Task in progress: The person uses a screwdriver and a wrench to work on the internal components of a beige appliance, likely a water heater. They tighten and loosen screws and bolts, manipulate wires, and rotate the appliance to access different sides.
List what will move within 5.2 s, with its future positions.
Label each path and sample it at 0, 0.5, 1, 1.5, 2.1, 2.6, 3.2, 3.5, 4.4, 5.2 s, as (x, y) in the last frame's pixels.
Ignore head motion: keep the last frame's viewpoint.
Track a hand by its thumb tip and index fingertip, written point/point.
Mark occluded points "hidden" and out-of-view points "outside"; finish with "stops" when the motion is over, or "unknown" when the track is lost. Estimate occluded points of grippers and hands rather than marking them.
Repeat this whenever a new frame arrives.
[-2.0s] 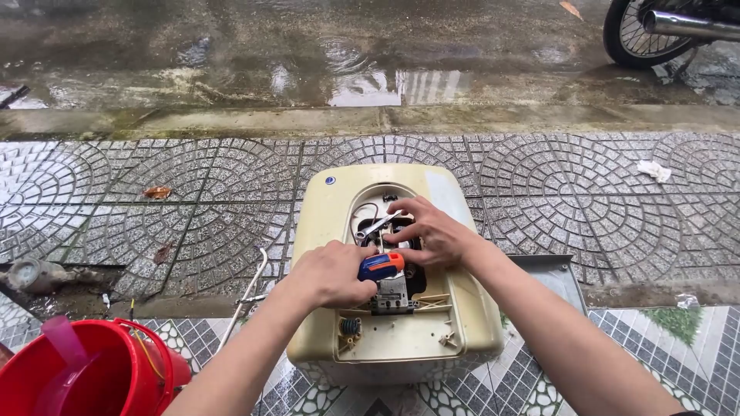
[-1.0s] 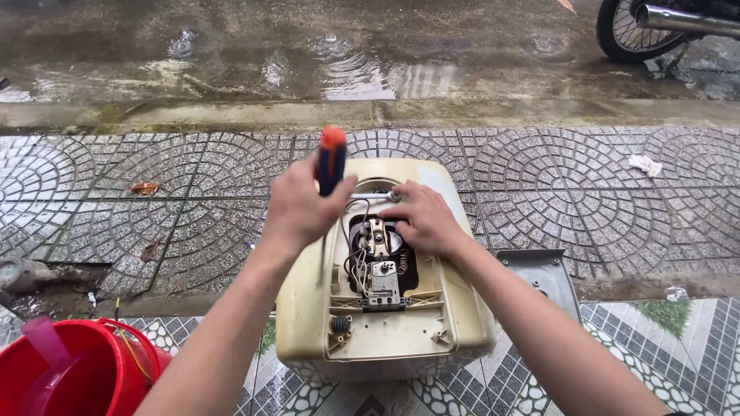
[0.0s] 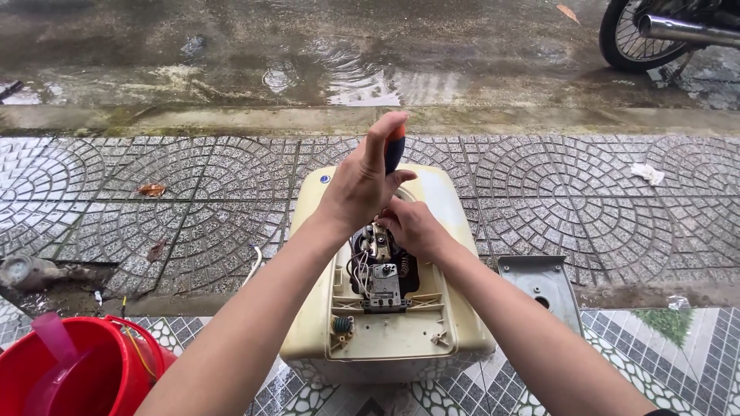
left hand: (415, 177)/(403, 118) (414, 174)/(404, 114) (407, 171)/(400, 117) (413, 178)/(413, 121) (410, 172)/(410, 115) (397, 171)/(386, 115) (396, 169)/(386, 115) (398, 171)/(399, 119) (398, 152)/(402, 110) (386, 157)/(380, 119)
right hand: (378, 221)/(384, 213) (380, 220)/(386, 214) (379, 220)/(384, 215) (380, 217)/(386, 211) (381, 224)/(382, 216) (386, 258)/(372, 217) (382, 244)/(368, 219) (376, 228)/(380, 220) (390, 254)/(372, 221) (390, 232)/(392, 198)

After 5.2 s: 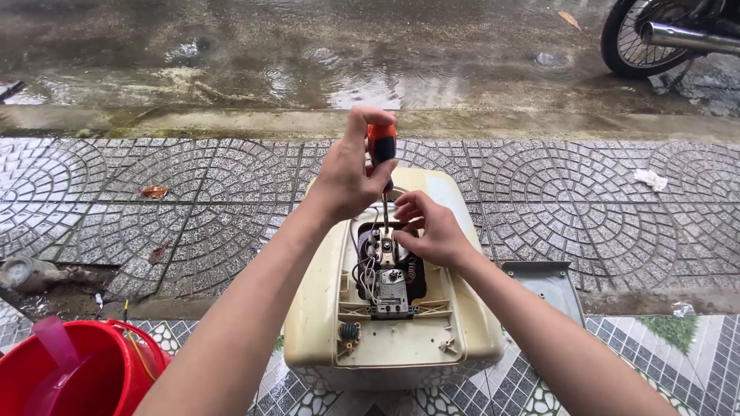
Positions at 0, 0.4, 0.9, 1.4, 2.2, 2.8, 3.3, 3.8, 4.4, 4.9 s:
orange and blue screwdriver: (384, 159) (389, 173) (392, 177) (393, 182) (393, 166) (428, 157) (497, 199) hidden hidden hidden
silver combination wrench: hidden hidden hidden hidden hidden (374, 204) (358, 193) (376, 208) stops
left hand: (391, 162)/(386, 124) (407, 142)/(400, 123) (400, 131)/(406, 112) (412, 140)/(408, 114) (421, 146)/(404, 115) (371, 179)/(362, 163) (358, 188)/(351, 183) (383, 208)/(374, 197) (386, 223)/(372, 213) (392, 222)/(379, 211)
right hand: (393, 237)/(395, 203) (386, 226)/(380, 217) (385, 227)/(384, 220) (391, 228)/(381, 221) (386, 227)/(379, 218) (390, 213)/(390, 208) (484, 238)/(480, 241) (487, 362)/(485, 365) (417, 242)/(411, 231) (387, 255)/(388, 237)

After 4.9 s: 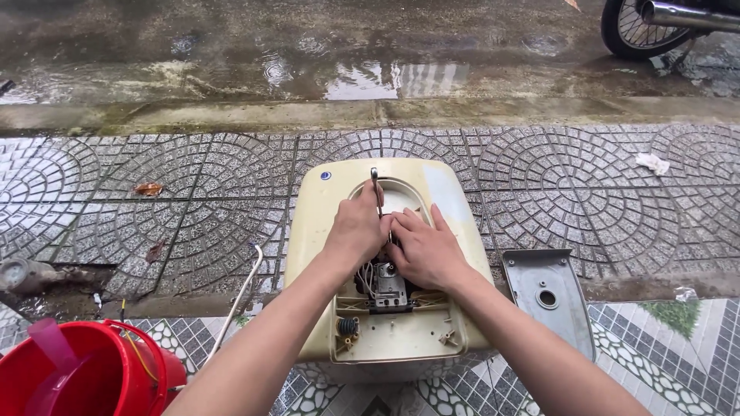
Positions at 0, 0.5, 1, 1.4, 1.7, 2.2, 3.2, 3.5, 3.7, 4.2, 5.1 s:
silver combination wrench: (377, 199) (388, 201) (376, 198) (373, 196) (366, 198) (381, 200) (344, 209) (352, 212) (355, 208) (387, 197) (341, 208)
left hand: (391, 212)/(378, 201) (398, 216)/(386, 207) (389, 218)/(376, 206) (388, 216)/(373, 204) (383, 216)/(369, 207) (391, 218)/(378, 208) (363, 209)/(352, 208) (371, 216)/(359, 216) (375, 219)/(362, 216) (389, 219)/(383, 209) (362, 208)/(351, 209)
right hand: (387, 246)/(388, 228) (384, 246)/(390, 234) (401, 258)/(388, 219) (402, 257)/(385, 224) (401, 259)/(388, 230) (399, 259)/(396, 239) (383, 238)/(383, 234) (391, 241)/(384, 233) (406, 243)/(398, 237) (405, 245)/(398, 244) (384, 241)/(385, 236)

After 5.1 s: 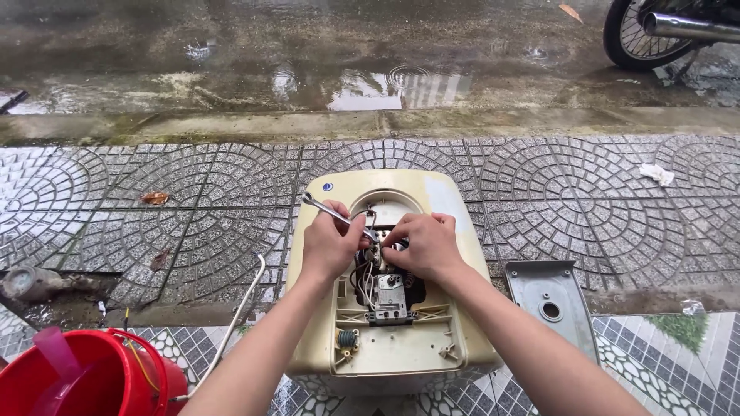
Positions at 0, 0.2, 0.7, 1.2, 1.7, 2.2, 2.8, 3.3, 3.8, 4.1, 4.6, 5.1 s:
silver combination wrench: (341, 218) (352, 219) (382, 203) (361, 212) (347, 215) (384, 201) (398, 212) (342, 211) (353, 214) (381, 204) (372, 195) (381, 198)
left hand: (362, 219)/(351, 220) (371, 224)/(359, 224) (384, 223)/(380, 217) (383, 227)/(376, 225) (367, 218)/(358, 220) (386, 223)/(380, 218) (399, 231)/(397, 229) (365, 212)/(354, 211) (373, 226)/(360, 222) (389, 227)/(378, 218) (376, 219)/(372, 212) (383, 222)/(377, 216)
right hand: (384, 251)/(385, 246) (399, 248)/(392, 241) (405, 249)/(401, 245) (402, 246)/(397, 238) (385, 250)/(384, 244) (400, 251)/(393, 241) (399, 251)/(393, 242) (390, 250)/(385, 240) (402, 234)/(397, 234) (403, 242)/(406, 242) (406, 246)/(410, 225) (405, 242)/(408, 221)

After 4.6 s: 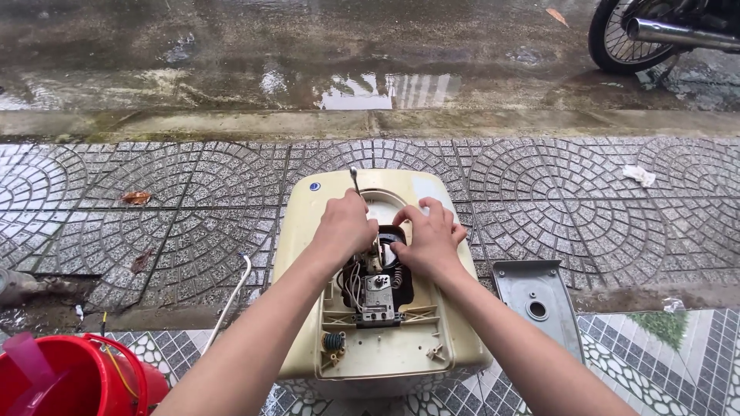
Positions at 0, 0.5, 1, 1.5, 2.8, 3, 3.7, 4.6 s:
silver combination wrench: (360, 196) (369, 199) (385, 206) (335, 192) (354, 222) (365, 229) (368, 224) (365, 238)
left hand: (364, 221)/(360, 213) (371, 224)/(366, 217) (382, 224)/(383, 222) (353, 205)/(352, 197) (355, 234)/(361, 237) (365, 240)/(366, 247) (365, 240)/(356, 244) (362, 255)/(358, 260)
right hand: (394, 247)/(398, 227) (393, 244)/(396, 222) (394, 250)/(394, 226) (395, 247)/(393, 228) (398, 247)/(383, 231) (398, 246)/(386, 238) stops

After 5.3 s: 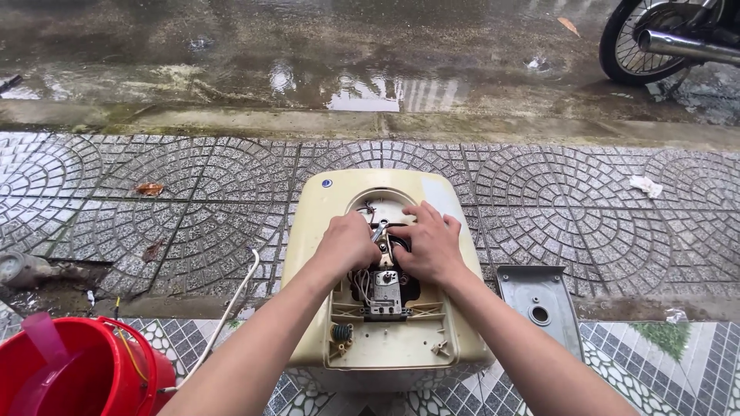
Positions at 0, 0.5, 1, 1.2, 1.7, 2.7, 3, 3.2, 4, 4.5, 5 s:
silver combination wrench: (377, 235) (382, 227) (381, 201) (367, 181) (384, 216) (387, 223) (389, 232) (356, 203) (332, 214) stops
left hand: (369, 252)/(371, 254) (365, 236)/(366, 240) (389, 206)/(381, 228) (372, 178)/(368, 208) (389, 229)/(380, 219) (391, 229)/(388, 224) (391, 234)/(389, 231) (378, 203)/(364, 204) (334, 199)/(334, 208) (334, 200)/(335, 206) (345, 206)/(337, 208)
right hand: (397, 249)/(389, 234) (396, 262)/(390, 230) (395, 266)/(389, 234) (398, 266)/(388, 233) (391, 264)/(385, 236) (387, 265)/(387, 237) (387, 266)/(389, 241) (383, 261)/(389, 231) (381, 253)/(382, 237) (386, 319)/(375, 273) (389, 320)/(371, 276)

